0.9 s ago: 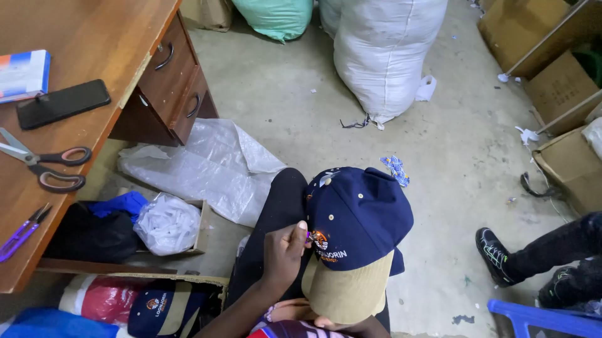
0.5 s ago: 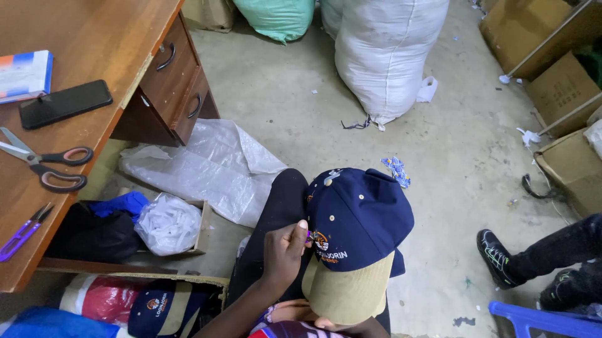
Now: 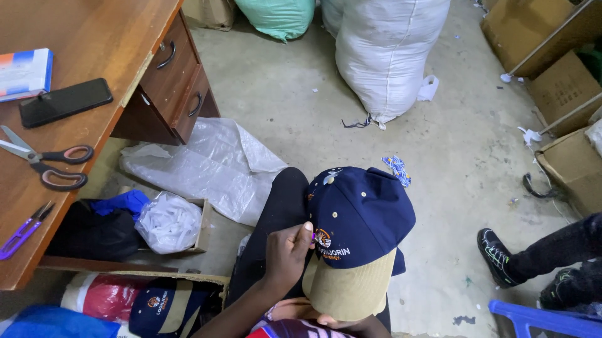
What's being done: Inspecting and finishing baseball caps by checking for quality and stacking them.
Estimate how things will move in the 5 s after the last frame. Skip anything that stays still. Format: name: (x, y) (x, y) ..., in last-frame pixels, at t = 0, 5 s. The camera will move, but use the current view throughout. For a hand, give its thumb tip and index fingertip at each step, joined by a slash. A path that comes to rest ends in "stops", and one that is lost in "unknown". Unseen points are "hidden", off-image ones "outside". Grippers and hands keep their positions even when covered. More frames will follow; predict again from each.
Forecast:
purple thread snips: (313, 237) (243, 189)
left hand: (309, 226)/(307, 248) (250, 208)/(257, 203)

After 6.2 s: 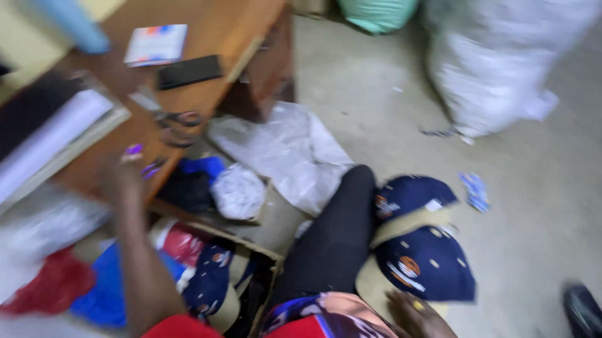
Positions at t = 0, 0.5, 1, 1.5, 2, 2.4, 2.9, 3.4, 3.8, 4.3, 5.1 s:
navy baseball cap with tan brim: (417, 270) (430, 278) (395, 294) (369, 266) (378, 251) (369, 271) (363, 260) (369, 265) (376, 278) (390, 283) (382, 288)
purple thread snips: (153, 168) (244, 193) (358, 224) (342, 230) (332, 260) (313, 240) (328, 203) (326, 205) (346, 227) (369, 282) hidden
left hand: (134, 158)/(125, 157) (194, 194)/(195, 188) (361, 232)/(364, 233) (356, 236)/(355, 219) (348, 264)/(340, 262) (328, 269)/(322, 249) (330, 230)/(343, 220) (341, 228)/(341, 208) (351, 234)/(358, 226) (378, 299)/(396, 271) (370, 299)/(390, 287)
right hand: (399, 307)/(394, 295) (405, 331)/(403, 307) outside/(446, 332) (364, 267)/(358, 251) (377, 258)/(394, 236) (392, 249)/(436, 231) (406, 260)/(393, 248) (408, 277)/(386, 260) (403, 276)/(390, 266) (414, 285)/(404, 262) (386, 273)/(384, 267)

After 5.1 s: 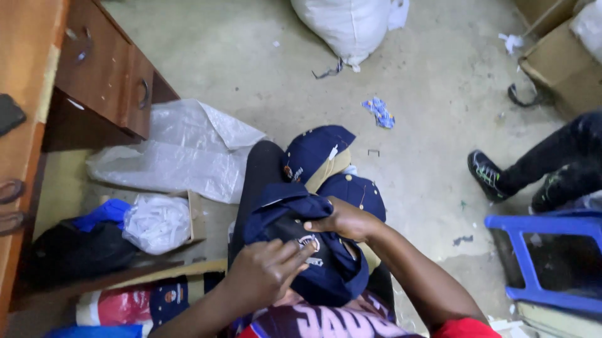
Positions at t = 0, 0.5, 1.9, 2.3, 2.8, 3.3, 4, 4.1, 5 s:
navy baseball cap with tan brim: (306, 244) (286, 250) stops
left hand: (295, 261)/(309, 241) (272, 267)/(281, 247) (261, 265)/(281, 244) (262, 264)/(277, 245) (271, 278)/(277, 248) (267, 266)/(282, 242) (275, 265)/(282, 243) (274, 260)/(283, 242) (272, 261)/(279, 247)
right hand: (306, 228)/(304, 222) (291, 241)/(274, 220) (289, 242)/(273, 218) (289, 241)/(272, 221) (291, 237)/(278, 218) stops

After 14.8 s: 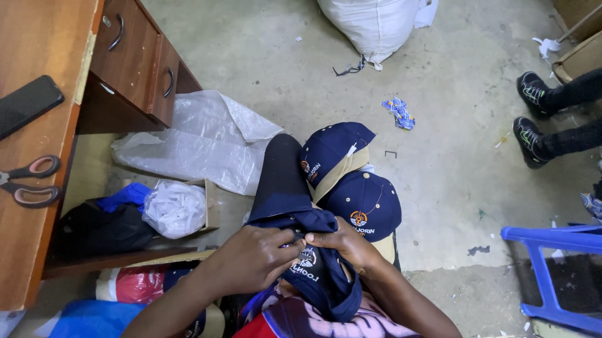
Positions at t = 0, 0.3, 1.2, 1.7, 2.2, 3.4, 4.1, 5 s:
navy baseball cap with tan brim: (306, 257) (306, 255) (309, 246) (315, 244) stops
left hand: (291, 259)/(299, 245) (294, 257)/(295, 249) (310, 269)/(314, 245) (314, 267)/(319, 240) (309, 270)/(315, 244) (319, 266)/(321, 241) (320, 265)/(321, 242) (305, 270)/(319, 242)
right hand: (308, 238)/(298, 227) (308, 238)/(299, 225) (320, 236)/(312, 211) (327, 234)/(318, 214) (325, 235)/(321, 220) (335, 232)/(329, 207) stops

